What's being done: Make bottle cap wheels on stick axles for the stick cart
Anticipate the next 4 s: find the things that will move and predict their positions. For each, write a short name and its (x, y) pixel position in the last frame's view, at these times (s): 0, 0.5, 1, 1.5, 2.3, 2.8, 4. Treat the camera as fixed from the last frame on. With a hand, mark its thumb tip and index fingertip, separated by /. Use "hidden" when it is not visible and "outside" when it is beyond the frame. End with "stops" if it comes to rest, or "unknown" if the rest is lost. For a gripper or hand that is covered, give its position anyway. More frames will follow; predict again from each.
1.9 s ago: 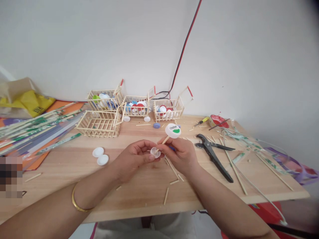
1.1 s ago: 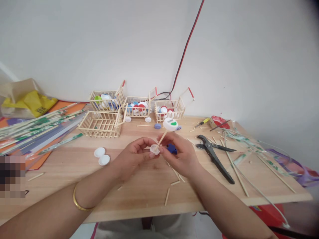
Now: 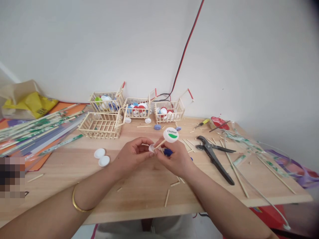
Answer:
stick axle with two white bottle cap wheels: (164, 141) (169, 139) (167, 142) (159, 144) (155, 144) stops
blue hot glue gun: (168, 151) (168, 151) (168, 151) (168, 151) (168, 151) (168, 151) (187, 139)
left hand: (156, 154)/(154, 146) (157, 157)/(157, 148) (157, 158)/(158, 148) (153, 156)/(155, 151) (150, 150)/(153, 145) (153, 148)/(153, 147) (153, 147)/(151, 149)
right hand: (157, 151)/(155, 149) (160, 148)/(158, 149) (157, 150)/(157, 153) (153, 151)/(153, 154) (152, 152)/(152, 154) (152, 151)/(151, 153) (185, 147)/(182, 144)

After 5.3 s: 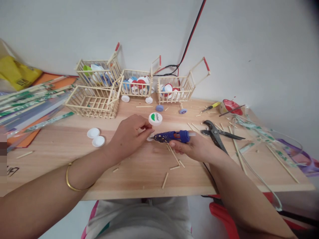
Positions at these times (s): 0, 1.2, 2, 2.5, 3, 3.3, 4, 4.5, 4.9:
blue hot glue gun: (175, 137) (173, 136) (168, 146) (172, 143) (178, 131) (174, 133) (174, 121) stops
left hand: (151, 129)/(150, 130) (151, 129)/(150, 130) (151, 129)/(149, 131) (151, 129)/(149, 130) (151, 129)/(149, 130) (151, 128)/(149, 130) (149, 136)/(151, 130) (151, 139)/(150, 136) (150, 139)/(150, 137)
right hand: (169, 143)/(166, 144) (166, 141)/(162, 140) (161, 152)/(173, 152) (164, 150)/(175, 150) (173, 140)/(181, 134) (175, 144)/(178, 132) (152, 129)/(150, 127) (154, 131)/(152, 133) (152, 131)/(151, 132)

